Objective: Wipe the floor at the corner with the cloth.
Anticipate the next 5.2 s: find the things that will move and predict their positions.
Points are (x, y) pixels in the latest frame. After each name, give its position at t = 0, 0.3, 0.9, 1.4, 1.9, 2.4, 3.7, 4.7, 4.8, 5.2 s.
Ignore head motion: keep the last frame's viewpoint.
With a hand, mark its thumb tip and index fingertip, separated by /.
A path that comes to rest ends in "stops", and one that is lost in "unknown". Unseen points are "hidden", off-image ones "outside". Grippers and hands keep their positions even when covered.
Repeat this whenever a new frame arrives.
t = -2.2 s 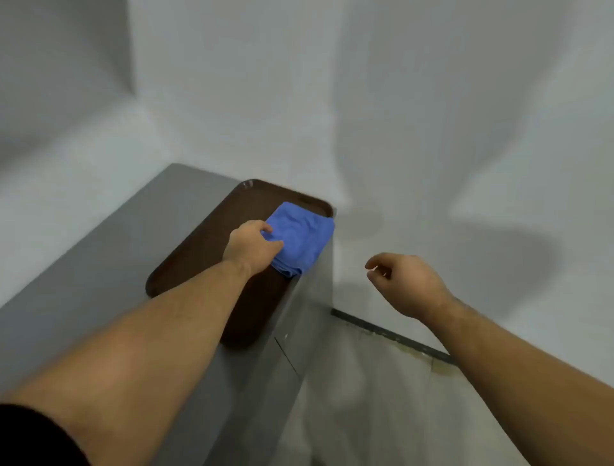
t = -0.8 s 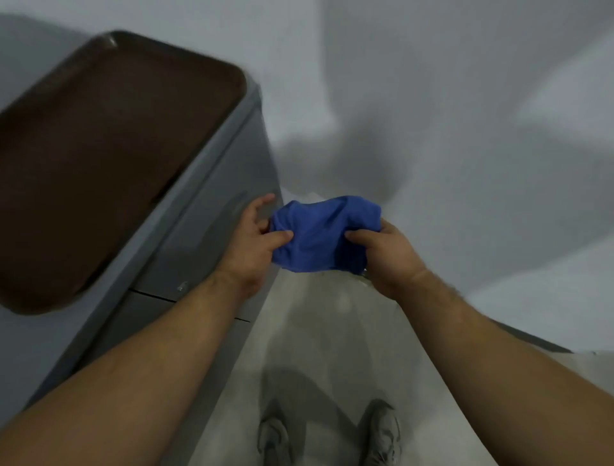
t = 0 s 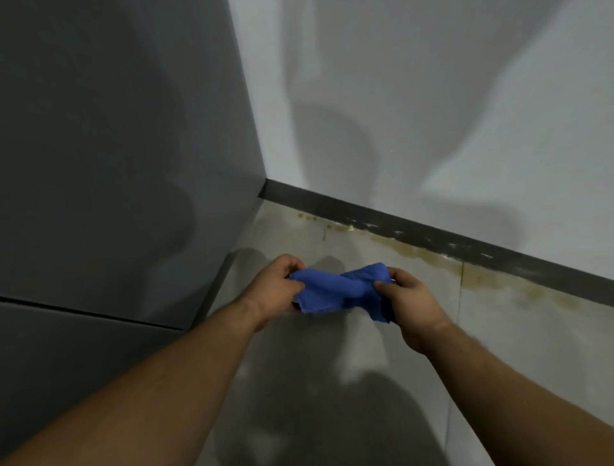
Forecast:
blue cloth: (342, 291) (331, 259) (326, 258) (315, 246) (331, 260) (334, 250) (380, 268) (389, 272) (394, 272) (380, 271)
left hand: (298, 287)/(304, 277) (290, 257)/(299, 246) (300, 294)/(280, 244) (300, 291)/(277, 241) (304, 279)/(295, 242) (297, 276)/(295, 242) (347, 301)/(341, 246) (371, 317)/(362, 254) (369, 317)/(361, 255) (362, 314)/(359, 254)
right hand: (377, 284)/(375, 272) (363, 251)/(362, 236) (296, 260)/(309, 233) (291, 249)/(290, 223) (310, 266)/(305, 240) (315, 245)/(322, 223) (364, 263)/(374, 239) (376, 271)/(380, 242) (380, 268)/(386, 241) (386, 259)/(383, 245)

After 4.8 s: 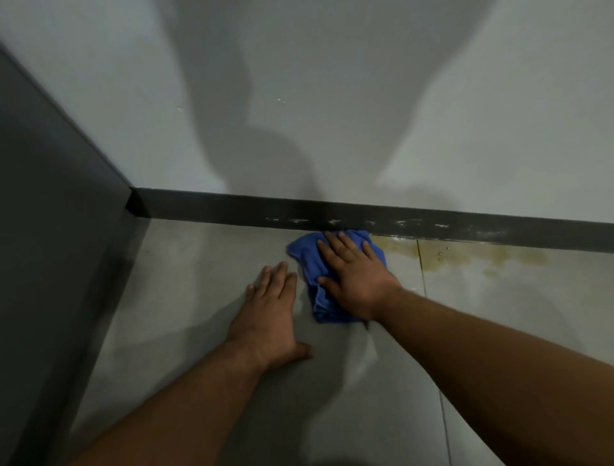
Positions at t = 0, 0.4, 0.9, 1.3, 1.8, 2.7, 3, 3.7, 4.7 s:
blue cloth: (338, 274) (322, 277) (286, 230) (312, 234) (358, 247) (378, 284) (376, 275) (390, 278) (373, 276)
left hand: (317, 344)/(291, 263) (309, 344)/(288, 263) (308, 341)/(278, 260) (308, 341)/(281, 261) (304, 340)/(285, 263) (342, 329)/(328, 271) (358, 333)/(337, 274) (422, 284)/(379, 248) (403, 276)/(379, 243)
right hand: (319, 274)/(320, 237) (325, 260)/(319, 242) (285, 245)/(277, 224) (305, 248)/(300, 226) (362, 259)/(350, 233) (363, 289)/(376, 255) (368, 282)/(380, 246) (491, 324)/(545, 289) (486, 316)/(528, 289)

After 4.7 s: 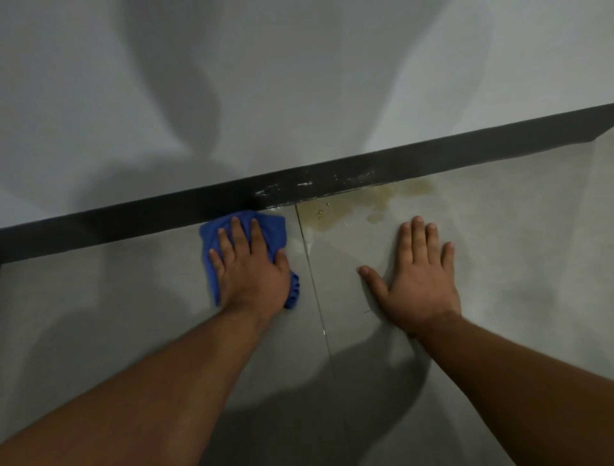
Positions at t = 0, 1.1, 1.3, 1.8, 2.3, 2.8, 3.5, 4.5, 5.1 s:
blue cloth: (248, 258) (314, 201) (309, 221) (298, 227) (304, 234) (294, 236) (332, 224) (379, 213) (403, 203)
left hand: (279, 248)/(250, 220) (279, 180)/(289, 188) (286, 197)/(290, 185) (324, 222)/(314, 198) (333, 243)/(325, 207) (319, 256)/(317, 219) (354, 246)/(361, 208) (397, 240)/(405, 202) (421, 230)/(431, 194)
right hand: (367, 265)/(409, 224) (368, 264)/(410, 224) (370, 263)/(411, 223) (404, 251)/(422, 216) (408, 252)/(423, 217) (410, 251)/(424, 216) (422, 253)/(439, 215) (445, 253)/(459, 220) (445, 255)/(459, 222)

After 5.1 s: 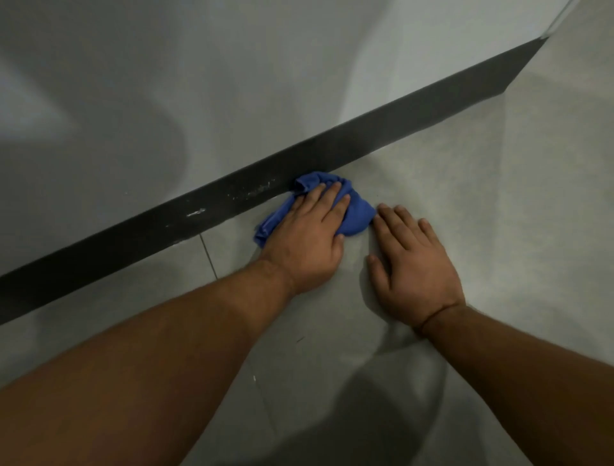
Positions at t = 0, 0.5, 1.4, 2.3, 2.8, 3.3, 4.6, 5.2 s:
blue cloth: (315, 208) (327, 197) (334, 218) (270, 230) (283, 207) (298, 183) (206, 245) (229, 241)
left hand: (339, 233)/(343, 190) (350, 217)/(355, 176) (325, 256)/(324, 214) (210, 347)/(157, 272) (212, 349)/(158, 272) (211, 349)/(157, 272) (152, 371)/(95, 312) (152, 372)/(93, 312)
right hand: (370, 255)/(379, 214) (371, 255)/(379, 215) (392, 254)/(386, 225) (267, 241)/(255, 210) unknown

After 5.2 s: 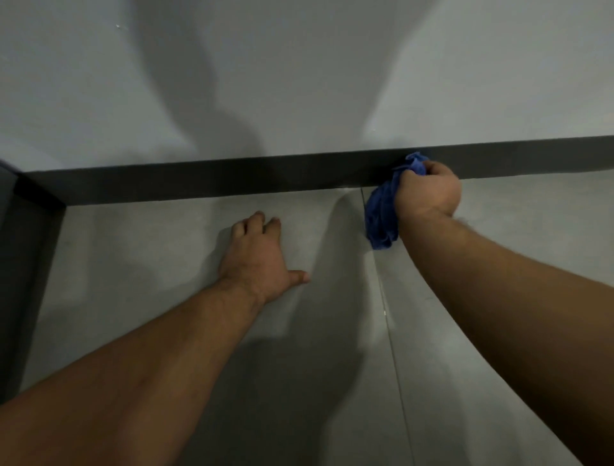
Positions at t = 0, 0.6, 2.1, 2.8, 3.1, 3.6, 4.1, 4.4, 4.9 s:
blue cloth: (391, 200) (369, 209) (426, 208) (272, 229) (280, 230) (188, 239) (248, 249) (197, 232) (330, 229)
left hand: (313, 274)/(276, 213) (313, 272)/(276, 213) (269, 277)/(248, 240) (250, 262)/(243, 232) (307, 227)/(291, 202) (219, 244)/(193, 211) (276, 270)/(267, 224) (244, 224)/(205, 199) (360, 228)/(352, 198)
right hand: (411, 176)/(408, 168) (368, 207)/(368, 192) (401, 205)/(399, 192) (258, 221)/(243, 202) (349, 231)/(351, 218) (348, 240)/(354, 214) (352, 236)/(354, 208) (354, 237)/(354, 210) (392, 232)/(386, 212)

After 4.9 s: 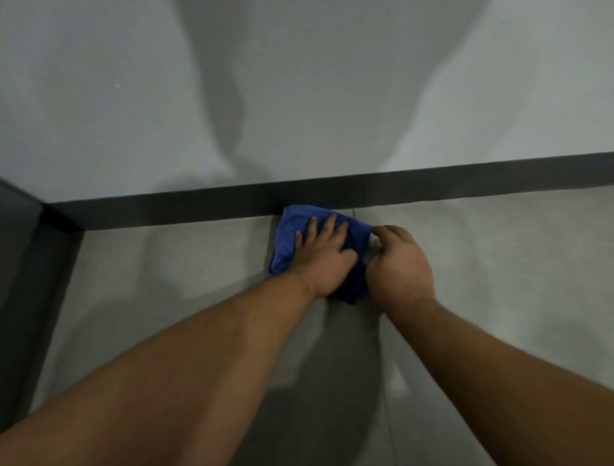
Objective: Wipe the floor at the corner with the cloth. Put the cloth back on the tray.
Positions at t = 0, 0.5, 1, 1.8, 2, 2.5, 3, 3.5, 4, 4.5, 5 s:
blue cloth: (319, 250) (342, 241) (460, 226) (294, 255) (284, 259) (305, 255) hidden hidden hidden hidden hidden
left hand: (348, 249)/(341, 219) (307, 280)/(316, 260) (306, 286)/(314, 262) (269, 264)/(259, 242) (266, 247)/(238, 232) (272, 243)/(276, 238) unknown
right hand: (377, 253)/(373, 234) (338, 245)/(337, 214) (464, 231)/(473, 201) (268, 284)/(266, 237) (292, 258)/(279, 227) (335, 241)/(338, 237) unknown

